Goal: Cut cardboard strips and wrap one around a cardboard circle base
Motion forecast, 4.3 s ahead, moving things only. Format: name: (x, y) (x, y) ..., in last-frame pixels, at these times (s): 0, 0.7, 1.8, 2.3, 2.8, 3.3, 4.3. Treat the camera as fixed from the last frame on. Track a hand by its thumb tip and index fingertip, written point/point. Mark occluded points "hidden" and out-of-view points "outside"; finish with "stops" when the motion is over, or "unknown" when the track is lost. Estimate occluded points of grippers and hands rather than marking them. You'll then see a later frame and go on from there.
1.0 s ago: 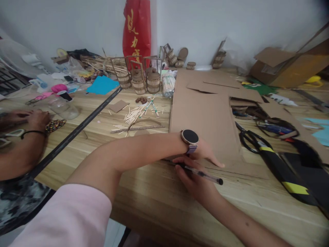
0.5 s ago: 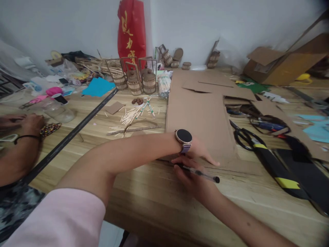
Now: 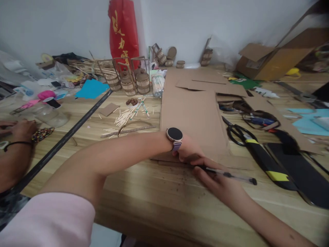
black pen with clear barrel: (225, 174) (289, 177) (257, 179) (257, 179) (276, 182) (271, 176) (302, 183)
right hand: (194, 166)/(191, 167) (244, 169)/(241, 172) (234, 166)/(229, 167) (235, 166)/(228, 167) (236, 168)/(230, 170) (234, 167)/(231, 170) (253, 169)/(250, 174)

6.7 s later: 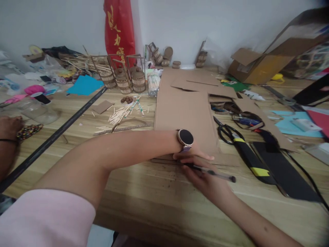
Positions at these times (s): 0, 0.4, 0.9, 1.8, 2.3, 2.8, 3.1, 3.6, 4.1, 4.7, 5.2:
black pen with clear barrel: (209, 172) (302, 147) (191, 137) stops
black and yellow utility knife: (250, 158) (250, 158) (253, 159) (237, 153) (229, 170) (197, 162) (218, 149) (246, 170) (252, 178) (191, 177) (190, 177)
long cardboard strip: hidden (196, 158) (196, 157) (189, 143) (189, 143) (190, 143) (186, 142) (188, 142) (186, 150) (189, 152) (189, 152)
rectangular cardboard sheet: (185, 120) (185, 120) (185, 120) (185, 120) (185, 120) (185, 120) (185, 120) (186, 123) (184, 133) stops
right hand: (186, 165)/(181, 164) (244, 153)/(248, 163) (237, 141)/(247, 149) (235, 149)/(228, 148) (223, 160)/(215, 162) (194, 164)/(194, 164) (206, 148)/(206, 150) (221, 149)/(228, 159) (221, 164)/(215, 165) (190, 175)/(193, 177) (190, 175)/(194, 177)

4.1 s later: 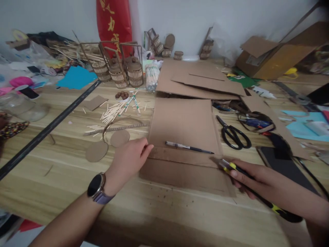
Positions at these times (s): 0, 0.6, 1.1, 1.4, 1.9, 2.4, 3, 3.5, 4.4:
black and yellow utility knife: (257, 190) (189, 184) (187, 183) (185, 184) (187, 184) (183, 184) (187, 186) (192, 187) (205, 191)
left hand: (150, 147)/(145, 153) (177, 163)/(182, 148) (177, 163)/(182, 148) (178, 163)/(182, 148) (178, 163)/(182, 148) (178, 166)/(185, 153) (179, 169)/(186, 154) (179, 168)/(185, 155) unknown
right hand: (223, 174)/(216, 172) (188, 183)/(191, 186) (188, 183)/(192, 186) (193, 182)/(191, 184) (191, 183)/(189, 183) (203, 185)/(187, 183) (207, 186)/(193, 186) (211, 186)/(199, 189) (225, 189)/(204, 186)

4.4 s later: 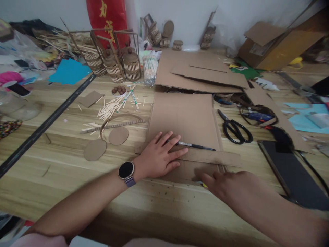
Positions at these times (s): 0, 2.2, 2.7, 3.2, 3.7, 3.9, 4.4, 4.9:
black and yellow utility knife: (206, 185) hidden (234, 186) (194, 182) (190, 180) (190, 180) (235, 191) (266, 195)

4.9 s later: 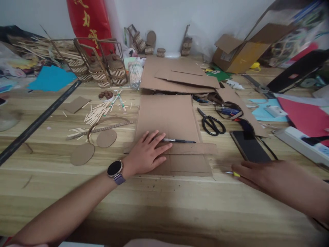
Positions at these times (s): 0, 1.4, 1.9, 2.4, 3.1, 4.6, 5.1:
black and yellow utility knife: (238, 175) (160, 172) (167, 173) (174, 174) (197, 168) (151, 173) (151, 174)
left hand: (165, 158)/(170, 145) (171, 157)/(175, 143) stops
right hand: (236, 170)/(240, 175) (175, 168)/(167, 167) unknown

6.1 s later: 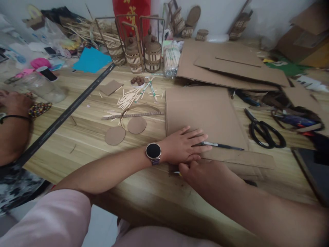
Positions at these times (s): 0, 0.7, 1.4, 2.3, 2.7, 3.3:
black and yellow utility knife: (180, 174) (205, 175) (182, 173) (185, 173) (238, 153) (238, 125)
right hand: (202, 171)/(190, 173) (222, 169)/(210, 172) (195, 168)/(192, 171) (204, 169)/(194, 169) (231, 152)/(233, 148) (268, 157)/(281, 172)

